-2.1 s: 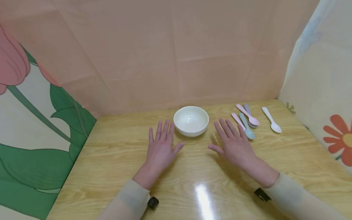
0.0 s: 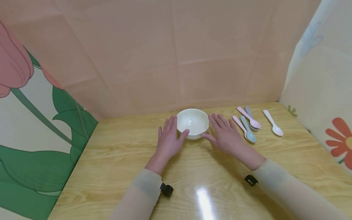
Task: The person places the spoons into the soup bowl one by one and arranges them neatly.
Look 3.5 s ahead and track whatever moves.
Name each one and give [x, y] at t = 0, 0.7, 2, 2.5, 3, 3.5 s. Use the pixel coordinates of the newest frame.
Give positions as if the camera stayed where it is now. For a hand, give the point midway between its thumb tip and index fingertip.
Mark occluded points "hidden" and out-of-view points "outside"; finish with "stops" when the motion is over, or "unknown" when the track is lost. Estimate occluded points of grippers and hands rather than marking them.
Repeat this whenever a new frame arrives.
white soup bowl: [193, 123] [192, 124] [190, 131] stops
left hand: [188, 123] [189, 123] [186, 130] stops

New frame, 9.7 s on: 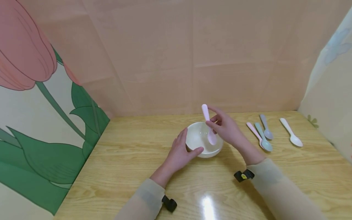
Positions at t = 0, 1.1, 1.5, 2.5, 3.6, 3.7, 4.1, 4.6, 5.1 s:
pink plastic spoon: [209, 125] [201, 133] [199, 135] stops
right hand: [213, 115] [205, 124] [203, 126] [202, 131] [205, 126] [206, 125] [213, 117] [226, 112] [244, 107]

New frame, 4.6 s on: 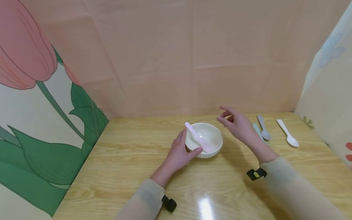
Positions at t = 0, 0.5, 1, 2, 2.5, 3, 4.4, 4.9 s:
right hand: [225, 112] [243, 108] [260, 106] [273, 116] [271, 125] [268, 130] [268, 133] [268, 133]

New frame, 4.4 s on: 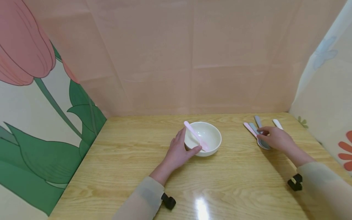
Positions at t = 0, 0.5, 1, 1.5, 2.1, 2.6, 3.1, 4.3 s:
light blue plastic spoon: [259, 136] [259, 136] [259, 133] [259, 128] [248, 122] [238, 118] [226, 117] [208, 124]
right hand: [264, 133] [265, 132] [265, 130] [263, 124] [252, 117] [242, 112] [230, 111] [212, 118]

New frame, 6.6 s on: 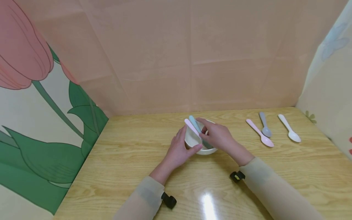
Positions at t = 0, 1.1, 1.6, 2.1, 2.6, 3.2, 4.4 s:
right hand: [204, 128] [204, 130] [204, 128] [204, 127] [206, 125] [207, 125] [225, 115]

